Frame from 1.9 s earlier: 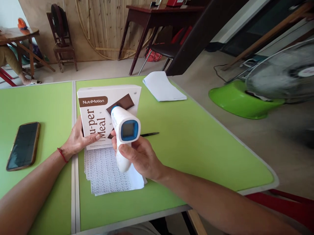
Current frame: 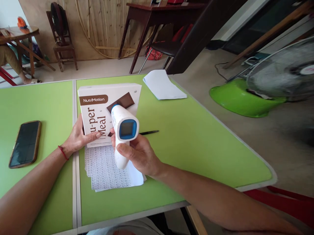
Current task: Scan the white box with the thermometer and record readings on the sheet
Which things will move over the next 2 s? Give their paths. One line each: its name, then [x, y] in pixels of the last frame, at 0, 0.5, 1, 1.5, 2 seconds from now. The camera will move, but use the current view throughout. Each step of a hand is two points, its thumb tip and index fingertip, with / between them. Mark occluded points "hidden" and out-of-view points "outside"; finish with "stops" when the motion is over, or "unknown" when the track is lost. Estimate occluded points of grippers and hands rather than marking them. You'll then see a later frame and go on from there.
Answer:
white NutriMotion meal box: [107, 116] [107, 116] [101, 108] [95, 105] [94, 104]
white and blue infrared thermometer: [124, 132] [124, 132] [143, 114] [130, 117] [131, 118]
left hand: [101, 135]/[96, 117] [101, 134]/[97, 120] [95, 126]/[89, 110] [89, 120]/[80, 105] [82, 117]/[68, 101]
right hand: [117, 147]/[115, 141] [116, 148]/[115, 141] [138, 135]/[131, 130] [132, 123]/[130, 112] [137, 122]/[133, 118]

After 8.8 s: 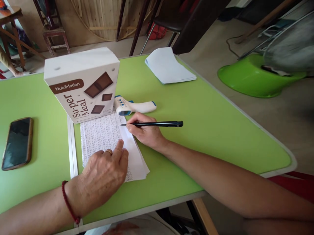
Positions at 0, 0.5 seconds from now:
left hand: [115, 164]/[121, 157] [122, 162]/[121, 150]

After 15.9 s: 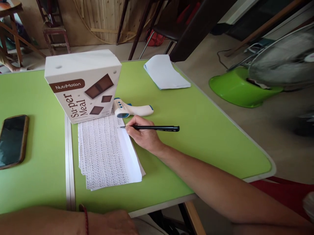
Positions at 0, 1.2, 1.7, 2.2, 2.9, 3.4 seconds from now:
black pen: [150, 128] [153, 134] [152, 132] stops
right hand: [128, 127]/[130, 132] [126, 129]/[128, 126] [127, 126]/[127, 129] [127, 129]/[128, 130] [128, 129]/[132, 132] [127, 129]/[129, 133]

